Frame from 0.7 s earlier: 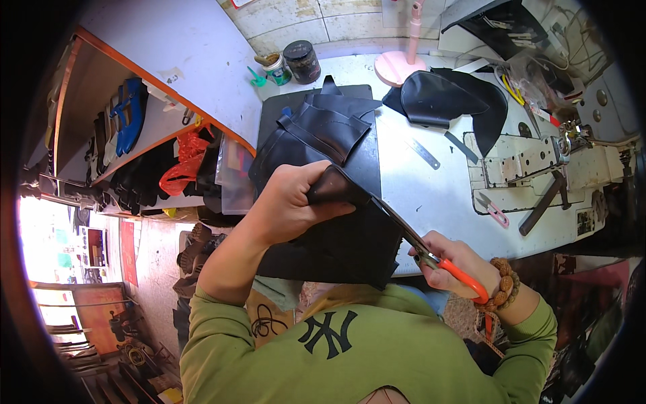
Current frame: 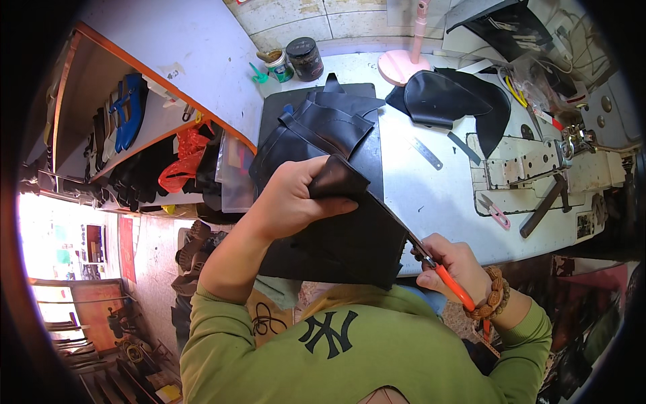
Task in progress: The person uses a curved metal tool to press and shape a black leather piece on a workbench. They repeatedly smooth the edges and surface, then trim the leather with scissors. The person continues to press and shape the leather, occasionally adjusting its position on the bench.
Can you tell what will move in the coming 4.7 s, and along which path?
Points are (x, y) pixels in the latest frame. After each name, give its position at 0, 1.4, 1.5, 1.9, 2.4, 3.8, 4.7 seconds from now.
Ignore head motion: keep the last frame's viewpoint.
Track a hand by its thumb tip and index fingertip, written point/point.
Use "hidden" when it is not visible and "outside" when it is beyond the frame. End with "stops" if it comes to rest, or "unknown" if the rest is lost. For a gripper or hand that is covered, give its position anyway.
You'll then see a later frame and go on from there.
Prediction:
orange-handled scissors: (432, 265) (438, 261) (438, 262) (435, 264) (450, 226) (415, 263) (418, 266)
black leather piece: (351, 228) (371, 224) (370, 223) (368, 219) (362, 206) stops
left hand: (352, 208)/(352, 182) (360, 181)/(362, 165) (360, 180)/(361, 165) (356, 173)/(357, 158) (309, 145)/(318, 139) (352, 171)/(339, 169) (355, 171)/(345, 167)
right hand: (411, 284)/(420, 257) (399, 259)/(393, 219) (399, 260)/(394, 217) (407, 255)/(397, 225) (434, 246)/(420, 211) (395, 276)/(391, 248) (397, 273)/(398, 253)

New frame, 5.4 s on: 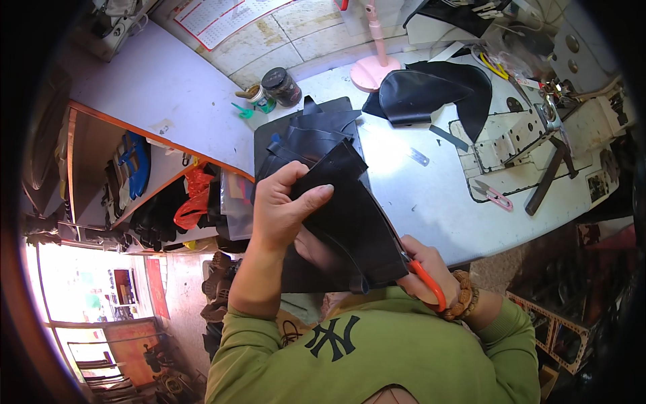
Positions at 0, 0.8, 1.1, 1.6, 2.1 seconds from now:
orange-handled scissors: (413, 265) (511, 236) (562, 194) (555, 148) (539, 131)
black leather piece: (349, 216) (284, 171) stops
left hand: (328, 187)/(318, 185) (381, 234)/(366, 189) (399, 217)/(380, 171) (476, 264)/(474, 216) (422, 156)/(410, 141)
right hand: (393, 272)/(388, 252) (499, 240)/(500, 230) (552, 201)/(562, 193) (554, 160)/(565, 147) (540, 142)/(549, 134)

